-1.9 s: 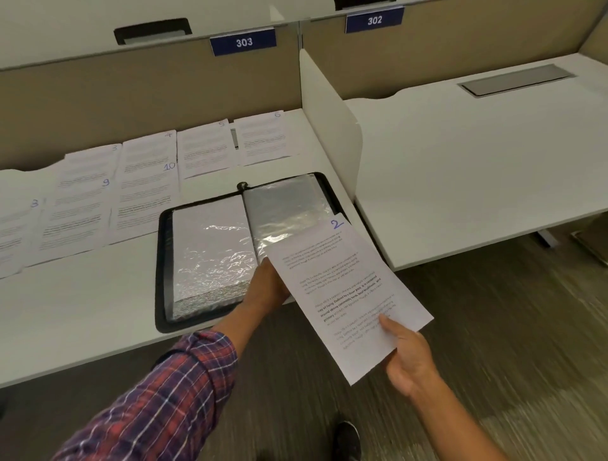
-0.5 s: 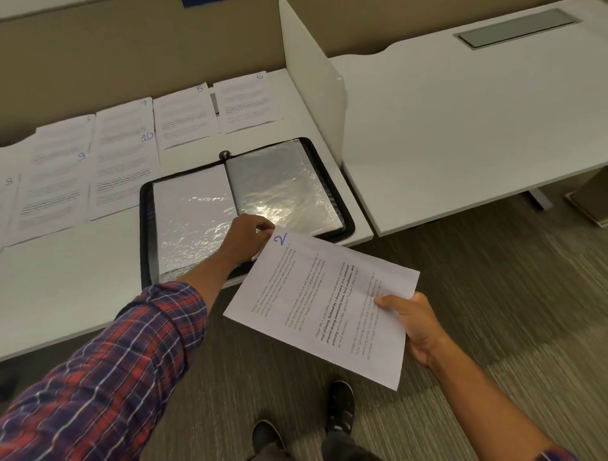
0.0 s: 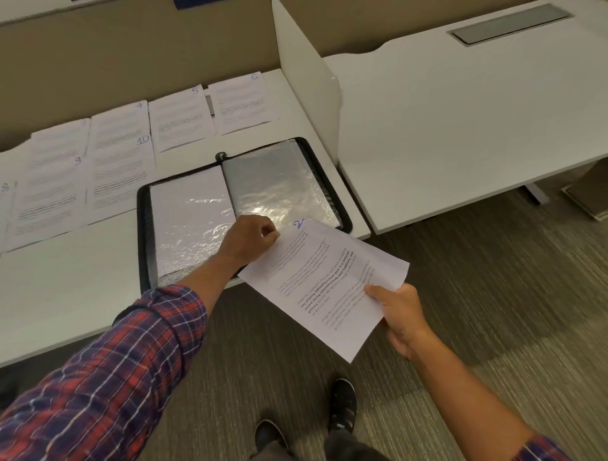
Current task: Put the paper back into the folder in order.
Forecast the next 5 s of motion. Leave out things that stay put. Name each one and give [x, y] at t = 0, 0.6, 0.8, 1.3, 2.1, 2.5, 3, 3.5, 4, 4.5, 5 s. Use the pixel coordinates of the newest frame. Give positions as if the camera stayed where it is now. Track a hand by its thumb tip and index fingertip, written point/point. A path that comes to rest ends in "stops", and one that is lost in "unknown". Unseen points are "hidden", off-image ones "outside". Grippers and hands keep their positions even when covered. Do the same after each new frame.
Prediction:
printed sheet numbered 2: [325, 283] [319, 281] [315, 281] [319, 284] [303, 275] [304, 271] [298, 268] [298, 267] [302, 267] [294, 246] [279, 203]
left hand: [276, 235]/[273, 235] [281, 241]/[271, 234] [281, 240]/[271, 234] [280, 239]/[270, 234] [255, 238]/[252, 236] [268, 236]/[267, 231] [275, 237]/[276, 236] [279, 239]/[279, 239] [281, 235]/[282, 243] [279, 235]/[277, 241] [275, 236]/[274, 238]
right hand: [367, 288]/[367, 275] [360, 281]/[379, 265] [335, 267]/[369, 229] [282, 266]/[279, 244] [263, 251]/[271, 223] [266, 247]/[275, 223] [276, 248]/[282, 222] [328, 255]/[344, 253] [328, 307]/[332, 299] [311, 277]/[314, 268] [293, 238]/[297, 232]

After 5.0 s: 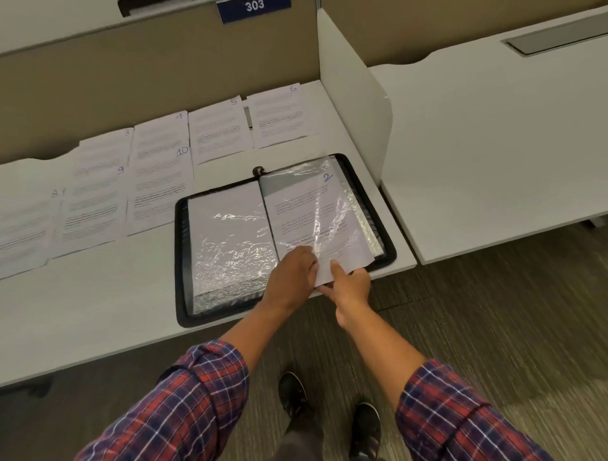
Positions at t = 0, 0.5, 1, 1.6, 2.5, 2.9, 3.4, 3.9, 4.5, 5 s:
printed sheet numbered 2: [318, 224] [316, 211] [314, 213] [307, 212] [243, 232] [257, 236] [274, 230] stops
clear plastic sleeve: [318, 214] [321, 214] [319, 217] [310, 217] [246, 241] [260, 243] [280, 234] stops
left hand: [315, 263]/[314, 264] [314, 261]/[314, 263] [316, 263]/[316, 260] [320, 246]/[317, 251] [196, 254]/[191, 268] [196, 273]/[189, 270] [178, 270]/[164, 250] [140, 231]/[126, 220] [88, 198]/[80, 190] [65, 168]/[55, 162]
right hand: [334, 266]/[337, 259] [326, 253]/[324, 256] [372, 239]/[370, 248] [351, 229]/[351, 231] [239, 263]/[257, 240] [223, 283]/[240, 255] [185, 270]/[197, 239] [153, 224]/[162, 197] [89, 192]/[109, 171] [75, 189]/[89, 165]

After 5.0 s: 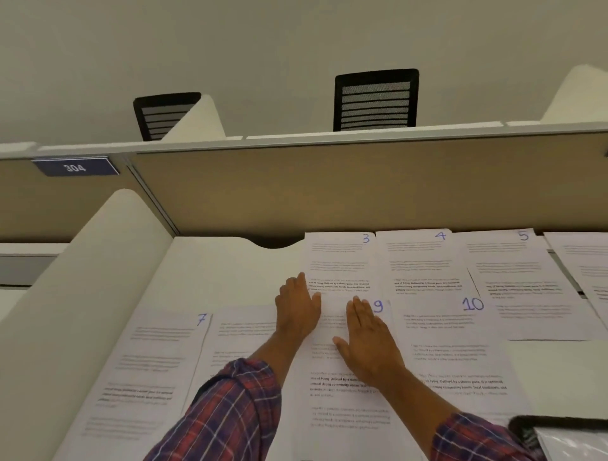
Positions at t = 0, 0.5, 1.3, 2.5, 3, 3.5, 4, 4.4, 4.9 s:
printed sheet numbered 3: [340, 270] [339, 271] [343, 242] [446, 311] outside outside outside outside outside
left hand: [319, 291]/[301, 273] [311, 274]/[303, 275] [311, 235]/[312, 241] [428, 343]/[424, 329] outside outside outside outside outside
right hand: [335, 333]/[354, 298] [329, 338]/[352, 304] [328, 341]/[349, 309] [561, 440]/[539, 399] outside outside unknown

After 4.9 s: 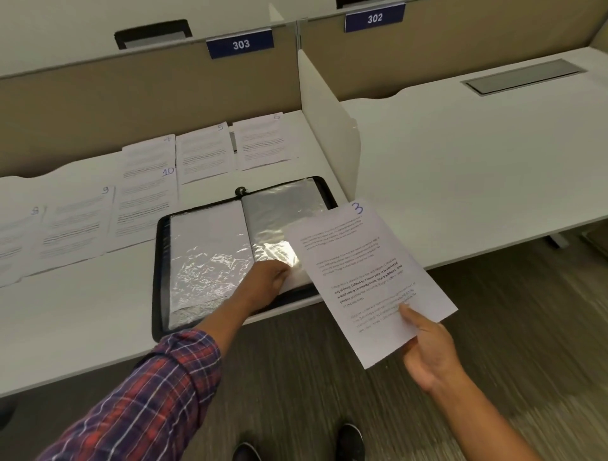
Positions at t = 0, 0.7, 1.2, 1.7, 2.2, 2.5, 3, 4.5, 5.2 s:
printed sheet numbered 3: [369, 280] [338, 341] [337, 340] [334, 323] [333, 321] [335, 320] [325, 318] [314, 310] [306, 278]
clear plastic sleeve: [285, 223] [295, 229] stops
left hand: [285, 274]/[289, 275] [281, 268]/[283, 270] [285, 271]/[283, 273] [298, 284]/[286, 270] [299, 282]/[286, 271] [299, 281]/[286, 271] [274, 270]/[272, 268] [294, 275]/[291, 281] [297, 273]/[294, 281]
right hand: [399, 311]/[404, 295] [390, 342]/[386, 326] [386, 339]/[384, 325] [378, 329]/[387, 312] [322, 314]/[325, 284] [304, 313]/[300, 288] [292, 308]/[291, 273] [361, 334]/[361, 332] [331, 307]/[332, 300]

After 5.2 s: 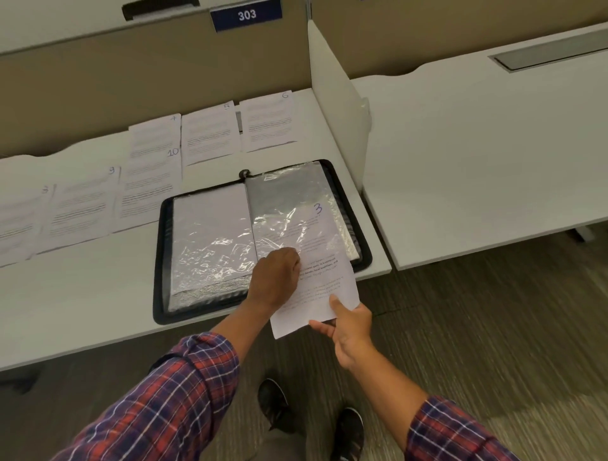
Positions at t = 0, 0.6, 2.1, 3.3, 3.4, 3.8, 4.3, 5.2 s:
printed sheet numbered 3: [306, 266] [301, 239] [279, 209] [227, 241] [228, 242] [248, 219] stops
clear plastic sleeve: [299, 217] [301, 220] [279, 213] [228, 248] [230, 249] [248, 219] stops
left hand: [297, 260]/[293, 268] [295, 259]/[294, 266] [272, 203]/[278, 221] [174, 267]/[167, 260] [176, 269]/[172, 253] [189, 258]/[186, 246] [165, 221]/[154, 208] [123, 154]/[112, 148]
right hand: [330, 297]/[332, 290] [317, 279]/[312, 279] [288, 223]/[288, 221] [211, 268]/[229, 241] [207, 267]/[225, 240] [202, 255]/[218, 235] [179, 218]/[199, 205] [124, 170]/[139, 151]

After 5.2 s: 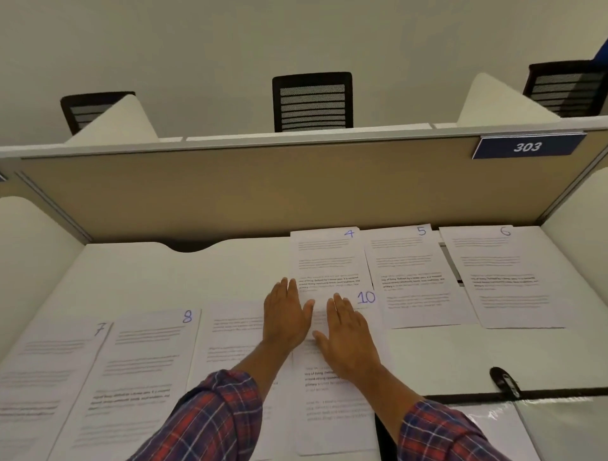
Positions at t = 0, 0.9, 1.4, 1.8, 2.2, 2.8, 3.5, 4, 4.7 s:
printed sheet numbered 4: [329, 266] [332, 255] [313, 206] [305, 228] [375, 301] outside outside outside outside
left hand: [309, 296]/[289, 277] [312, 252]/[309, 248] [283, 203]/[287, 207] [279, 241]/[281, 232] [348, 321]/[350, 308] outside outside outside outside
right hand: [315, 328]/[333, 296] [314, 336]/[329, 303] [317, 323]/[339, 294] [351, 307]/[350, 306] [441, 397]/[442, 371] outside outside outside outside

